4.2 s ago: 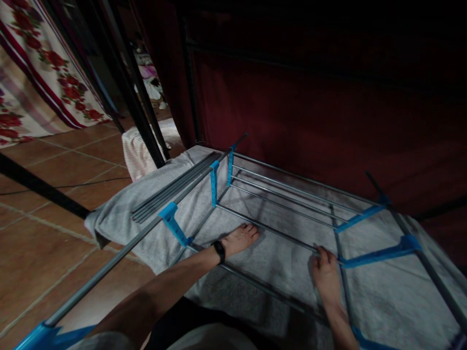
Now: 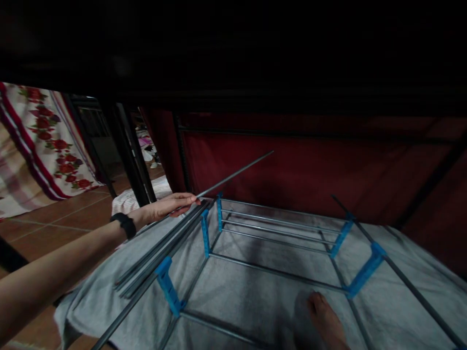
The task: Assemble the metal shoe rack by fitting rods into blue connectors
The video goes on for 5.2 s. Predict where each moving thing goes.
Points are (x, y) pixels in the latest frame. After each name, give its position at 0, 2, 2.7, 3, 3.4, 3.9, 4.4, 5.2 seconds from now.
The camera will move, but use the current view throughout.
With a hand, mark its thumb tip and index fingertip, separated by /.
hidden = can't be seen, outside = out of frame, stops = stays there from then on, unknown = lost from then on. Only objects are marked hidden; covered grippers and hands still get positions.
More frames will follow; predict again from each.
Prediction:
gray metal rod: (208, 191) (278, 300) (277, 304) (277, 305) (278, 311) (279, 315) (282, 319) (277, 313)
left hand: (198, 200)/(198, 206) (254, 297)/(258, 301) (262, 303)/(264, 305) (261, 306)/(265, 308) (258, 311)/(267, 312) (268, 317)/(269, 315) (276, 329)/(273, 319) (275, 320)/(277, 312)

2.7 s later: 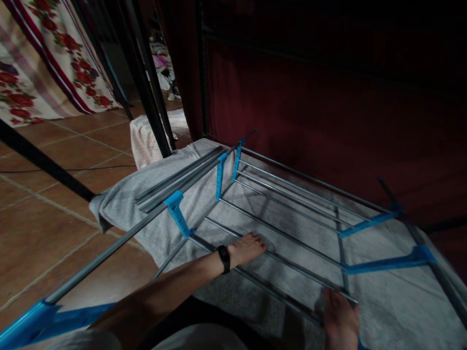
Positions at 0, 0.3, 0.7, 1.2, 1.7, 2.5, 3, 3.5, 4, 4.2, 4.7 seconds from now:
gray metal rod: (273, 255) (272, 256) (272, 260) (272, 262) (274, 266) (270, 260) (267, 252) (263, 243) (264, 248) stops
left hand: (259, 250)/(261, 252) (258, 252)/(261, 255) (255, 255)/(262, 257) (263, 262)/(263, 260) (267, 271)/(266, 264) (268, 265)/(271, 260) (270, 259)/(270, 256) (265, 248)/(264, 249) (263, 253)/(268, 253) stops

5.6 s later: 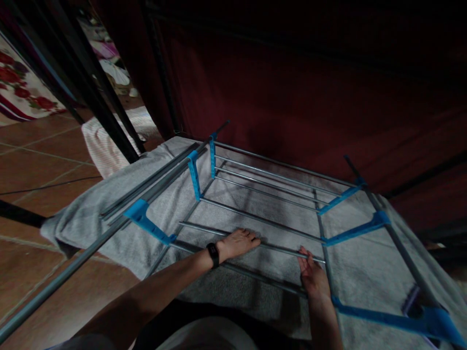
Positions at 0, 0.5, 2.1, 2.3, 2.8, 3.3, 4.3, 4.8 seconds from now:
gray metal rod: (251, 241) (247, 237) (244, 233) stops
left hand: (250, 244)/(256, 245) (248, 241)/(259, 241) (243, 235)/(247, 233) (244, 237)/(247, 237) stops

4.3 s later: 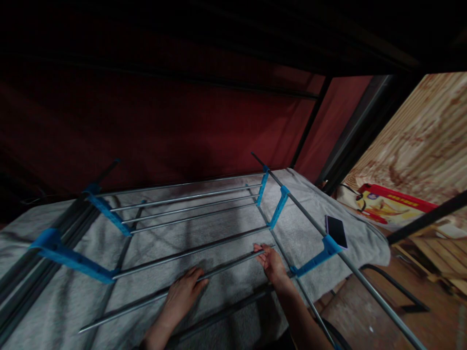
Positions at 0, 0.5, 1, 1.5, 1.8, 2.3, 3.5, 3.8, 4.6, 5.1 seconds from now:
gray metal rod: (197, 278) (197, 279) (198, 278) (198, 279) (197, 279) (196, 279) (204, 258) (199, 256) (187, 257) (190, 254)
left hand: (203, 280)/(205, 277) (203, 280)/(205, 276) (203, 281)/(205, 276) (202, 281)/(205, 276) (202, 282)/(206, 277) (203, 282)/(205, 280) (167, 274)/(168, 272) (158, 275)/(159, 271) (149, 274)/(151, 269) (154, 274)/(155, 268)
right hand: (262, 246)/(263, 247) (263, 246)/(263, 247) (262, 245)/(263, 247) (262, 245)/(263, 247) (262, 246)/(263, 247) (262, 246)/(263, 248) (274, 230)/(276, 235) (271, 228)/(273, 231) (260, 224)/(264, 226) (261, 222)/(264, 224)

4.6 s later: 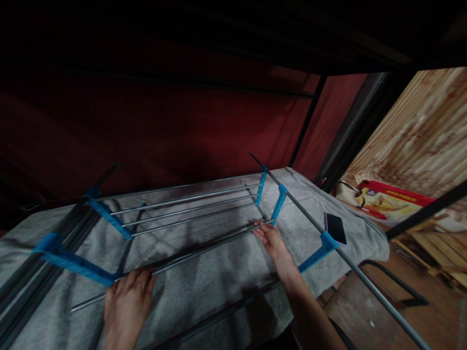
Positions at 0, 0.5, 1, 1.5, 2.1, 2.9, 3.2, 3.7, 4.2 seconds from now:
gray metal rod: (188, 258) (191, 255) (191, 254) (191, 254) (190, 251) (193, 250) (206, 245) stops
left hand: (151, 276)/(153, 270) (156, 275)/(157, 269) (158, 274)/(159, 270) (158, 273)/(160, 267) (159, 266)/(160, 262) (159, 262)/(164, 258) (159, 263)/(167, 260) stops

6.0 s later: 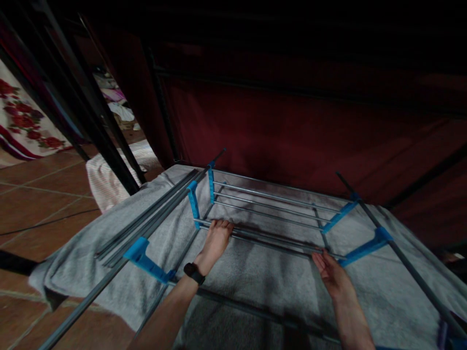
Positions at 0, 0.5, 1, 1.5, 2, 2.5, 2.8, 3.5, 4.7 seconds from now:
gray metal rod: (266, 237) (265, 237) (265, 239) (266, 239) (266, 241) (273, 245) (277, 247) (273, 243) (273, 241)

